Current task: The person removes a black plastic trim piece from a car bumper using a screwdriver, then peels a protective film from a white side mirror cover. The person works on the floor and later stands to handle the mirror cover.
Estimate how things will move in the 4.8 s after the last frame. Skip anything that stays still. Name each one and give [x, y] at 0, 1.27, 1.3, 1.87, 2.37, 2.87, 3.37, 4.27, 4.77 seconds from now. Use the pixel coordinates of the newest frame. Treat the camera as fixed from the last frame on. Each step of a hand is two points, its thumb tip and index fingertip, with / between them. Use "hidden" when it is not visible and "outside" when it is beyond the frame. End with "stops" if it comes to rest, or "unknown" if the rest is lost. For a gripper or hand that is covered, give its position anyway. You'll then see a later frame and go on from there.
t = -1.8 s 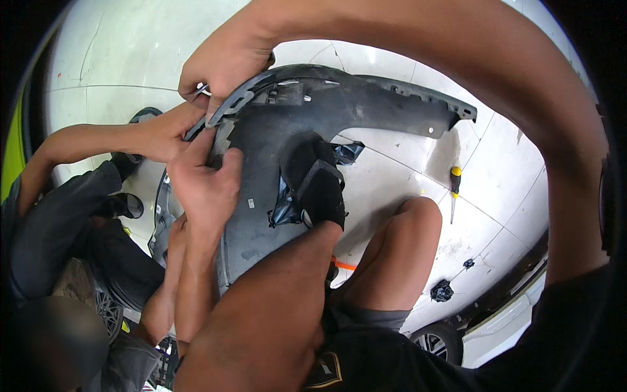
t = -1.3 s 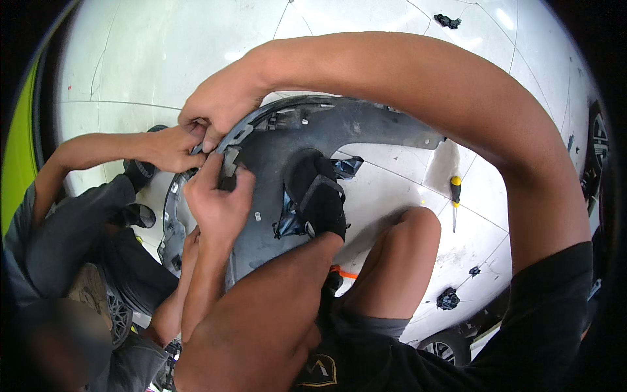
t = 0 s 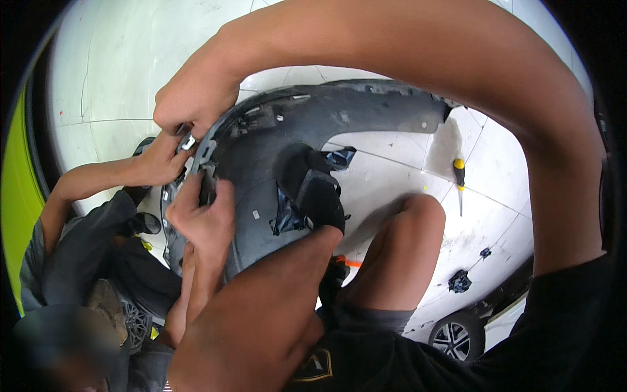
black plastic car bumper: [257, 181] [252, 182] [251, 184] [261, 186] [257, 191] [262, 178] [242, 178] [254, 178] [253, 176]
long yellow and black screwdriver: [460, 182] [460, 182] [460, 182] [460, 182] [460, 182] [460, 182] [460, 182] [388, 132] [387, 129]
slim metal utility knife: [183, 132] [184, 113] [181, 116] hidden hidden hidden [401, 152] hidden hidden
left hand: [220, 177]/[210, 175] [222, 120]/[208, 117] [223, 122]/[208, 119] [206, 134]/[199, 128] [204, 136]/[202, 134] [202, 139]/[197, 123] [160, 163]/[171, 156] [197, 149]/[195, 129] [197, 149]/[193, 133]
right hand: [203, 136]/[201, 122] [202, 127]/[196, 114] [203, 130]/[197, 117] [193, 138]/[181, 124] [190, 132]/[169, 107] [389, 36]/[354, 8] [407, 174]/[405, 153] [420, 128]/[416, 129] [420, 123]/[415, 124]

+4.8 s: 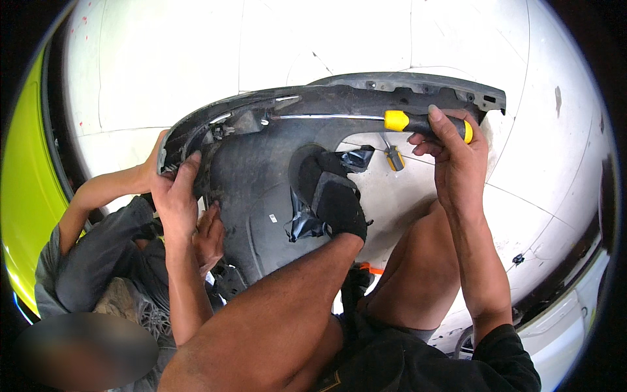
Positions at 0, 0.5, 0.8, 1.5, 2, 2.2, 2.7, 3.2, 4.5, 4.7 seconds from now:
long yellow and black screwdriver: [395, 121] [395, 118] [394, 120] [392, 104] [385, 118] [390, 130] [388, 116] [365, 118] [387, 112] hidden
slim metal utility knife: hidden hidden hidden hidden hidden hidden hidden hidden [282, 148] [288, 116]
right hand: [436, 111]/[431, 114] [435, 109]/[432, 110] [445, 105]/[437, 117] [447, 117]/[443, 83] [431, 132]/[425, 102] [417, 139]/[422, 120] [408, 125]/[408, 106] [390, 124]/[388, 113] [315, 133]/[314, 120] [288, 126]/[305, 132]

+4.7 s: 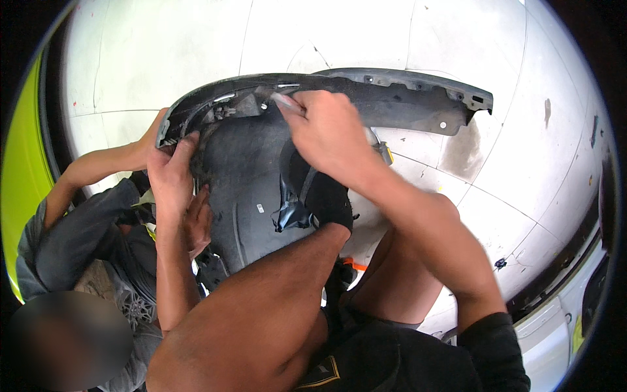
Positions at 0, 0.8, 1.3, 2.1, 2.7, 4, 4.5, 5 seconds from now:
slim metal utility knife: [287, 103] [276, 103] [280, 106] [275, 103] [278, 109] [322, 88] [166, 102] [171, 91]
left hand: [191, 135]/[195, 125] [189, 136]/[192, 123] [187, 139]/[192, 127] [187, 137]/[190, 122] [188, 137]/[190, 124] [188, 156]/[188, 118] [190, 153]/[189, 126] [204, 138]/[198, 115]
right hand: [287, 112]/[302, 120] [272, 102]/[280, 110] [280, 106]/[286, 109] [272, 106]/[280, 106] [278, 113]/[284, 110] [307, 82]/[301, 73] [201, 117]/[223, 100] [194, 108]/[200, 96]

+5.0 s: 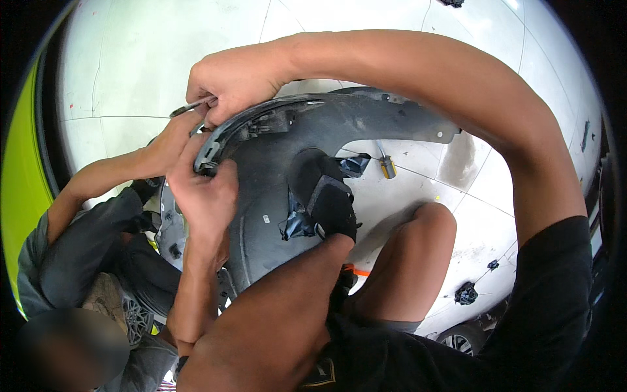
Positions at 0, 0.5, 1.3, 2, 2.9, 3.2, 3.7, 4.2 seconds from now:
black plastic car bumper: [260, 191] [267, 186] [274, 195] [283, 155] [273, 261] [272, 276] [270, 355] [302, 370]
long yellow and black screwdriver: hidden hidden hidden [430, 187] [483, 259] [528, 303] [517, 338] outside
slim metal utility knife: [191, 107] [208, 99] [167, 109] [375, 143] [479, 208] [528, 279] [495, 379] outside
left hand: [226, 156]/[219, 133] [224, 140]/[213, 129] [237, 146]/[225, 135] [224, 186]/[217, 183] [225, 261]/[222, 258] [232, 274]/[227, 271] [272, 343]/[270, 338] outside
right hand: [215, 126]/[219, 113] [216, 122]/[220, 107] [176, 138]/[185, 114] [377, 163]/[388, 151] [473, 226]/[476, 227] [521, 291]/[523, 295] [479, 385]/[482, 374] outside

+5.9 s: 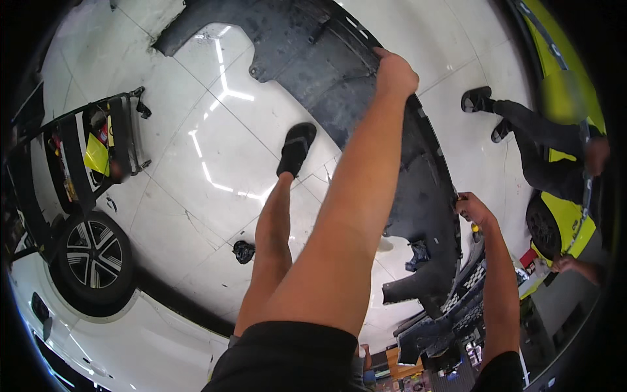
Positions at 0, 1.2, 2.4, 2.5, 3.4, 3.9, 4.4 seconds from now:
black plastic car bumper: [358, 113] [380, 90] [314, 160] [294, 155] [311, 107] stops
long yellow and black screwdriver: [474, 225] [432, 271] [371, 282] [371, 286] [348, 279] [297, 287] [187, 325]
slim metal utility knife: [458, 199] [408, 236] [346, 260] [349, 262] [332, 261] [303, 284] [176, 356]
stubby gray and yellow screwdriver: hidden hidden hidden hidden [330, 272] [286, 305] [182, 366]
left hand: [411, 74]/[378, 56] [312, 108]/[315, 96] [215, 160]/[229, 158] [212, 169]/[227, 168] [259, 125]/[278, 132] [223, 226]/[227, 223] [184, 332]/[181, 299]
right hand: [456, 211]/[457, 210] [406, 250]/[414, 240] [341, 273]/[347, 259] [341, 273]/[348, 260] [322, 276]/[331, 258] [276, 289]/[285, 289] [167, 354]/[169, 346]

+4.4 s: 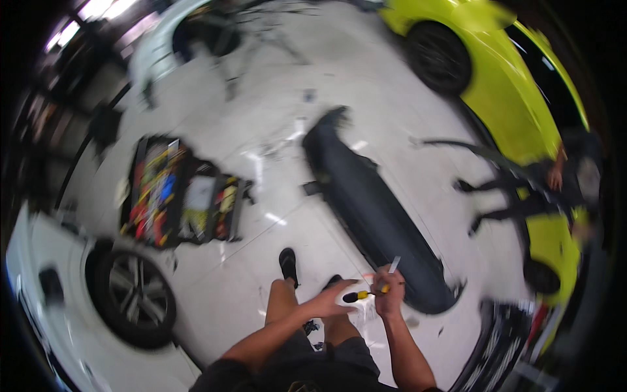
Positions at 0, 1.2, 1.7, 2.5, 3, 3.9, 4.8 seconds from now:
long yellow and black screwdriver: [361, 295] [167, 226] [170, 227] hidden hidden hidden hidden
stubby gray and yellow screwdriver: [382, 289] [165, 183] hidden hidden hidden hidden hidden
left hand: [352, 305]/[353, 286] [169, 232]/[166, 225] [172, 233]/[169, 225] [169, 238]/[167, 228] [164, 226]/[163, 222] [165, 224]/[165, 221] [159, 217]/[158, 213]
right hand: [383, 274]/[380, 275] [166, 186]/[167, 188] [170, 194]/[168, 206] [320, 345]/[321, 347] [275, 326]/[275, 323] [295, 340]/[292, 338] [306, 335]/[303, 335]

